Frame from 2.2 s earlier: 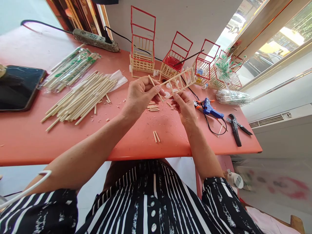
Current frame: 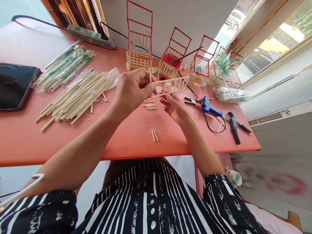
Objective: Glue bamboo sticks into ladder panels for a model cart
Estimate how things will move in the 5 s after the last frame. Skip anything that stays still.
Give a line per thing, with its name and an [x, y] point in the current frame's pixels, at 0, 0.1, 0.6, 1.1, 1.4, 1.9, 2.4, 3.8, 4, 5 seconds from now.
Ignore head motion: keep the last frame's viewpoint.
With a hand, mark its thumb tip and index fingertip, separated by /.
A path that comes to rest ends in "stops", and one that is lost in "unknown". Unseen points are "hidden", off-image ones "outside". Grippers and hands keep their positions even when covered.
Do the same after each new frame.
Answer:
bamboo ladder panel: [170, 86] [170, 87] [172, 88] [172, 88] [170, 87] [168, 84] [167, 87] [163, 85] stops
blue hot glue gun: [208, 107] [208, 107] [208, 107] [208, 107] [208, 107] [208, 107] [207, 106] [180, 101] stops
left hand: [161, 83]/[155, 86] [163, 84]/[155, 86] [162, 85]/[157, 88] [162, 83]/[157, 87] [155, 84]/[156, 85] [151, 81]/[153, 82] [150, 81]/[150, 83] [152, 80]/[147, 83] [153, 80]/[147, 82] [147, 80]/[147, 82]
right hand: [163, 92]/[163, 91] [163, 91]/[162, 91] [164, 91]/[163, 93] [164, 91]/[164, 95] [165, 90]/[163, 93] [166, 102]/[166, 102] [211, 111]/[212, 107] [175, 108]/[175, 111] [175, 109]/[175, 112] [175, 107]/[179, 113]

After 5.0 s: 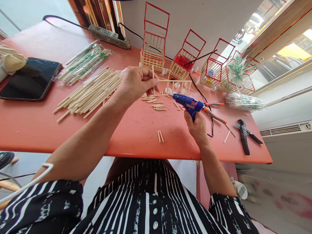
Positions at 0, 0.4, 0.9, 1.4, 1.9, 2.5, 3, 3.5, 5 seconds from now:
bamboo ladder panel: [173, 87] [173, 88] [173, 87] [177, 75] [167, 116] [168, 120] [168, 120] [168, 120] [178, 95]
blue hot glue gun: [191, 105] [190, 105] [190, 106] [195, 105] [202, 109] [199, 110] [199, 111] [199, 111] [208, 109]
left hand: [158, 82]/[159, 84] [158, 82]/[159, 83] [157, 82]/[159, 83] [161, 73]/[154, 73] [159, 95]/[158, 93] [161, 96]/[156, 94] [158, 95]/[157, 94] [157, 96]/[157, 94] [158, 84]/[156, 87]
right hand: [184, 111]/[187, 117] [184, 111]/[186, 117] [184, 111]/[186, 117] [189, 111]/[188, 114] [204, 115]/[197, 120] [199, 117]/[193, 122] [199, 118]/[193, 122] [199, 118]/[194, 124] [203, 114]/[199, 119]

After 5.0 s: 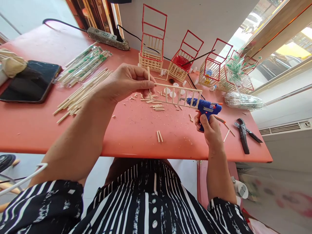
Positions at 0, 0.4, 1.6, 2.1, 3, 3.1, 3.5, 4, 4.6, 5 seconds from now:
bamboo ladder panel: [175, 95] [174, 88] [173, 84] [172, 83] [171, 81] [170, 80] [172, 84] [174, 92] [173, 98] [175, 102]
blue hot glue gun: [205, 108] [213, 107] hidden [186, 108] [203, 107] [210, 105] [216, 107] [216, 108] stops
left hand: [156, 85]/[154, 87] [155, 80]/[152, 83] [155, 79]/[152, 80] [155, 79]/[152, 80] [154, 77]/[150, 78] [155, 76]/[149, 79] [158, 80]/[153, 82] [158, 84]/[156, 87] [162, 90]/[158, 92] [164, 94]/[160, 95]

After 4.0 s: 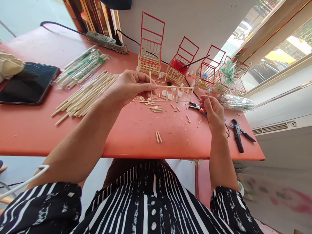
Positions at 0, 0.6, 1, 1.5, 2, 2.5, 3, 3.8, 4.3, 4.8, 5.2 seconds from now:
bamboo ladder panel: [172, 94] [171, 100] [173, 103] [174, 102] [173, 97] [172, 96] [175, 99] [177, 100] [177, 99] [177, 99] [177, 102]
short bamboo stick: [157, 137] [157, 137] [157, 137] [157, 137] [157, 135] [161, 135] [163, 132] stops
left hand: [157, 86]/[155, 89] [160, 92]/[156, 94] [163, 95]/[158, 97] [165, 98]/[159, 99] [163, 94]/[157, 95] [163, 93]/[157, 94] [167, 97]/[162, 98] [171, 99]/[163, 100] [167, 98]/[163, 99] [168, 99]/[163, 100] [169, 100]/[165, 100]
right hand: [208, 99]/[203, 98] [189, 102]/[186, 105] [188, 104]/[188, 108] [197, 99]/[196, 102] [156, 135]/[160, 134] [161, 127]/[162, 129] [165, 97]/[167, 102] [165, 98]/[167, 104] [170, 98]/[171, 104] [168, 100]/[168, 103] [166, 100]/[168, 104]

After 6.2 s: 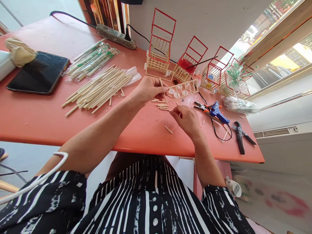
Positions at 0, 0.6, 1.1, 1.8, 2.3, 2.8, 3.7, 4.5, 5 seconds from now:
bamboo ladder panel: [181, 90] [184, 93] [188, 93] [188, 95] [189, 96] [188, 90] [189, 91] [183, 73] [183, 72]
short bamboo stick: [169, 129] [171, 115] hidden hidden hidden [178, 104] [176, 98] [170, 84] [169, 85]
left hand: [170, 89]/[168, 90] [172, 92]/[170, 94] [176, 95]/[173, 95] [179, 95]/[173, 96] [177, 97]/[173, 97] [176, 92]/[170, 93] [177, 91]/[172, 93] [167, 79]/[163, 82] [167, 79]/[163, 82]
right hand: [171, 112]/[174, 117] [173, 117]/[173, 119] [177, 96]/[176, 100] [175, 96]/[176, 100] [173, 98]/[174, 101] [180, 108]/[182, 112] [177, 99]/[174, 104] [188, 105]/[190, 92] [189, 104]/[191, 90]

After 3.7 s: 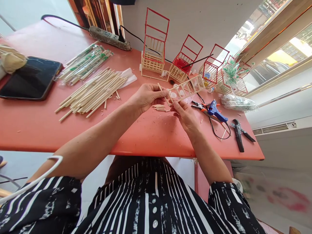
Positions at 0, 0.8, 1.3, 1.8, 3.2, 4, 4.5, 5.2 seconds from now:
bamboo ladder panel: [185, 90] [177, 72] [177, 72] [177, 71] [176, 82] [179, 102] [178, 108] [176, 109]
short bamboo stick: [171, 98] [164, 85] [164, 85] [164, 85] [165, 91] [167, 104] stops
left hand: [172, 92]/[167, 94] [161, 80]/[158, 82] [161, 79]/[158, 82] [160, 80]/[158, 83] [165, 87]/[160, 89] [172, 98]/[165, 100] [174, 104]/[166, 106] [174, 102]/[168, 99]
right hand: [173, 99]/[170, 104] [184, 104]/[185, 92] [185, 104]/[187, 90] [188, 111]/[196, 87] [185, 113]/[181, 105] [204, 93]/[193, 99] [192, 100]/[190, 109] [185, 108]/[183, 111]

